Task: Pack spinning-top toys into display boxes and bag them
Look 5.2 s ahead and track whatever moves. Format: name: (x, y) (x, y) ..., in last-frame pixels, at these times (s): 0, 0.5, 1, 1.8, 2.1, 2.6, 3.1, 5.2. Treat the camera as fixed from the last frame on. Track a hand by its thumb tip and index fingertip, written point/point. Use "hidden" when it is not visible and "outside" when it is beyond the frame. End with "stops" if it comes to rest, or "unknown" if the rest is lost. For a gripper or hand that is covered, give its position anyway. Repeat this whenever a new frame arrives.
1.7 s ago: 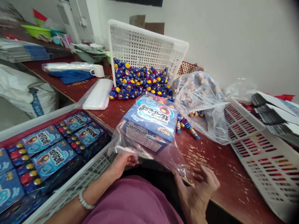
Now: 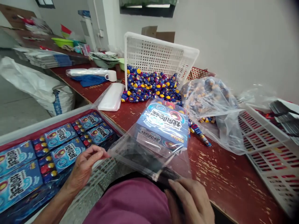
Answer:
blue toy display box in clear plastic bag: (162, 131) (159, 130) (157, 130) (160, 129) (164, 130) (175, 116) (173, 122) hidden
left hand: (106, 152)/(105, 153) (121, 146)/(119, 138) (117, 142)/(118, 141) (117, 136)/(118, 137) (124, 113)/(125, 115) (153, 57)/(151, 57) (156, 52)/(151, 60) unknown

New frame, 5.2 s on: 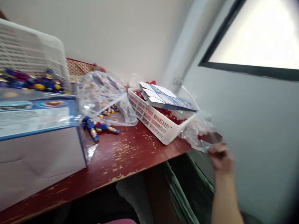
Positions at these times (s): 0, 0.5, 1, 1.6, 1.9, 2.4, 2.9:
blue toy display box in clear plastic bag: hidden hidden outside outside outside (0, 149) outside
right hand: (230, 132)/(219, 142) (179, 147)/(175, 142) outside/(8, 122) (67, 86)/(72, 92) (85, 72)/(90, 77) outside (78, 83)/(79, 85)

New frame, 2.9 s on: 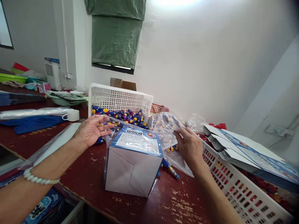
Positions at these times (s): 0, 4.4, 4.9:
blue toy display box in clear plastic bag: (133, 161) outside outside
right hand: (175, 132)/(173, 132) outside unknown

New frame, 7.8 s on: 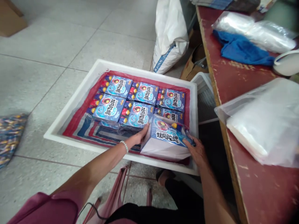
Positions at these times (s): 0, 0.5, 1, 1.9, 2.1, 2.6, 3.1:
blue toy display box in clear plastic bag: (167, 138) (168, 142) (164, 148) (163, 150) (160, 151) (162, 151) (163, 151)
right hand: (184, 140)/(187, 136) (181, 157)/(185, 147) (176, 154)/(176, 140) (161, 139)/(164, 137) (161, 139)/(163, 138) (165, 144)/(167, 137) (177, 153)/(180, 149)

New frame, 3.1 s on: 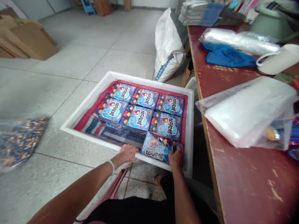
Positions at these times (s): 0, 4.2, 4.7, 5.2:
left hand: (137, 157)/(135, 154) (148, 134)/(149, 140) unknown
right hand: (173, 151)/(177, 147) (174, 149)/(172, 151) stops

